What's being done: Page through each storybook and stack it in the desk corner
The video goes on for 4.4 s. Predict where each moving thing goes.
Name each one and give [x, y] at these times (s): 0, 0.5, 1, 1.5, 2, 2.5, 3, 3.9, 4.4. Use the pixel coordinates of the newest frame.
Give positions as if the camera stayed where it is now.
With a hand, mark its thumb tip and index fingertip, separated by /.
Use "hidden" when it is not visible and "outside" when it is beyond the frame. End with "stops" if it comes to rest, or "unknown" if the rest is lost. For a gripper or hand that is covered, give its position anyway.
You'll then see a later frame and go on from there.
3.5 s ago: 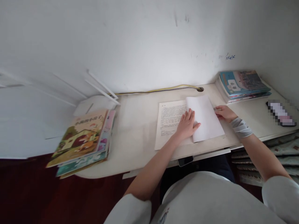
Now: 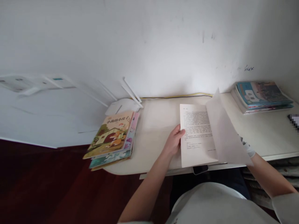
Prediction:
green biology textbook with monkeys on the cover: [210, 134] [201, 137] [234, 133] [228, 135] [225, 126] [225, 126] [225, 128] [223, 129] [227, 127]
left hand: [188, 129]/[189, 124] [190, 125]/[192, 123] [228, 118]/[230, 113] [215, 168]/[210, 146] [209, 153]/[203, 135] [209, 152]/[203, 135] [205, 150]/[201, 134] [214, 153]/[211, 140] [213, 143]/[211, 137]

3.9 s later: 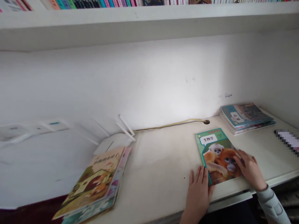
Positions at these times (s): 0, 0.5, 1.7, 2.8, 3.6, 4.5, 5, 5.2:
green biology textbook with monkeys on the cover: [218, 154] [220, 154] [211, 156] [212, 156] [207, 157] stops
left hand: [213, 186]/[208, 170] [208, 174]/[206, 166] [193, 187]/[188, 167] [180, 180]/[181, 182] [199, 196]/[194, 180] [199, 198]/[195, 182] [199, 197]/[199, 191] [212, 191]/[213, 181]
right hand: [236, 159]/[236, 151] [209, 189]/[205, 167] [200, 174]/[196, 161] [195, 174]/[193, 161] [193, 160]/[190, 151] [187, 139]/[186, 136] [194, 134]/[193, 132] [194, 136]/[193, 133]

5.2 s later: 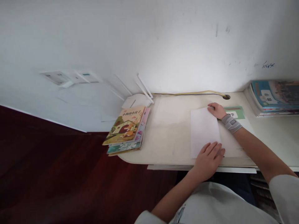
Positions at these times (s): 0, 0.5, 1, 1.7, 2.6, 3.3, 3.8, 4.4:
green biology textbook with monkeys on the cover: [220, 131] [218, 131] [218, 132] [217, 132] [240, 128] [230, 131] [220, 134] [220, 132]
left hand: [219, 158]/[222, 151] [211, 157]/[217, 148] [205, 157]/[211, 150] [173, 142]/[171, 140] [245, 109]/[243, 95] [217, 113]/[211, 109] [203, 114]/[201, 116] [199, 111]/[199, 112]
right hand: [208, 108]/[207, 106] [205, 116]/[203, 110] [203, 118]/[201, 110] [209, 121]/[209, 113] [263, 126]/[249, 110] [249, 140]/[255, 130] [243, 122]/[250, 125] [242, 116]/[241, 115]

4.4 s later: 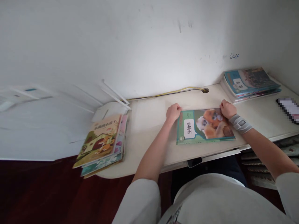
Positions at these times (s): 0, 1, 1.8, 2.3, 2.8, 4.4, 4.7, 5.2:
left hand: [181, 108]/[181, 110] [206, 136]/[202, 121] [195, 128]/[190, 118] [206, 125]/[205, 114] [187, 118]/[183, 111] [178, 109]/[176, 115] [181, 112]/[181, 113] [200, 108]/[200, 112]
right hand: [221, 105]/[221, 105] [218, 104]/[218, 102] [211, 131]/[211, 117] [195, 123]/[194, 114] [212, 115]/[212, 106] [217, 101]/[221, 105] [216, 107]/[220, 109] [217, 105]/[217, 106]

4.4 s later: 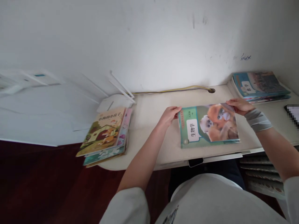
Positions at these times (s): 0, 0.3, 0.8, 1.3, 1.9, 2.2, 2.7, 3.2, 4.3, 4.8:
green biology textbook with monkeys on the cover: [208, 124] [209, 128] [208, 127] [208, 125] [207, 123] [209, 125] [209, 127] [211, 128] [262, 86] [260, 84]
left hand: [183, 107]/[181, 113] [186, 110]/[186, 111] [205, 109]/[204, 112] [203, 114]/[204, 111] [201, 117]/[197, 109] [192, 116]/[188, 110] [189, 108]/[186, 111] [184, 130]/[181, 136] [223, 104]/[221, 97] [238, 96]/[236, 93]
right hand: [224, 103]/[227, 107] [221, 108]/[225, 111] [222, 106]/[222, 108] [202, 124]/[204, 110] [209, 120]/[209, 108] [215, 118]/[216, 107] [215, 118]/[216, 108] [214, 118]/[215, 108] [281, 85]/[279, 82] [268, 81]/[264, 81]

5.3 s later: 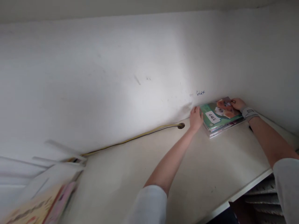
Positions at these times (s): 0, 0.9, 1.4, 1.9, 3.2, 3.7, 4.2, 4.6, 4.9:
green biology textbook with monkeys on the cover: [221, 113] [218, 109] [219, 113] [216, 114] [215, 120] stops
clear plastic book cover sheet: [110, 179] [110, 179] [110, 179] [110, 179] [106, 181] [117, 167] [147, 178] [166, 178] [168, 170]
left hand: [202, 114]/[200, 107] [199, 105]/[199, 110] [199, 109]/[196, 109] [185, 122]/[186, 124] [131, 186]/[127, 181] [115, 187]/[128, 173] [134, 208]/[144, 186] outside [181, 207]/[176, 184]

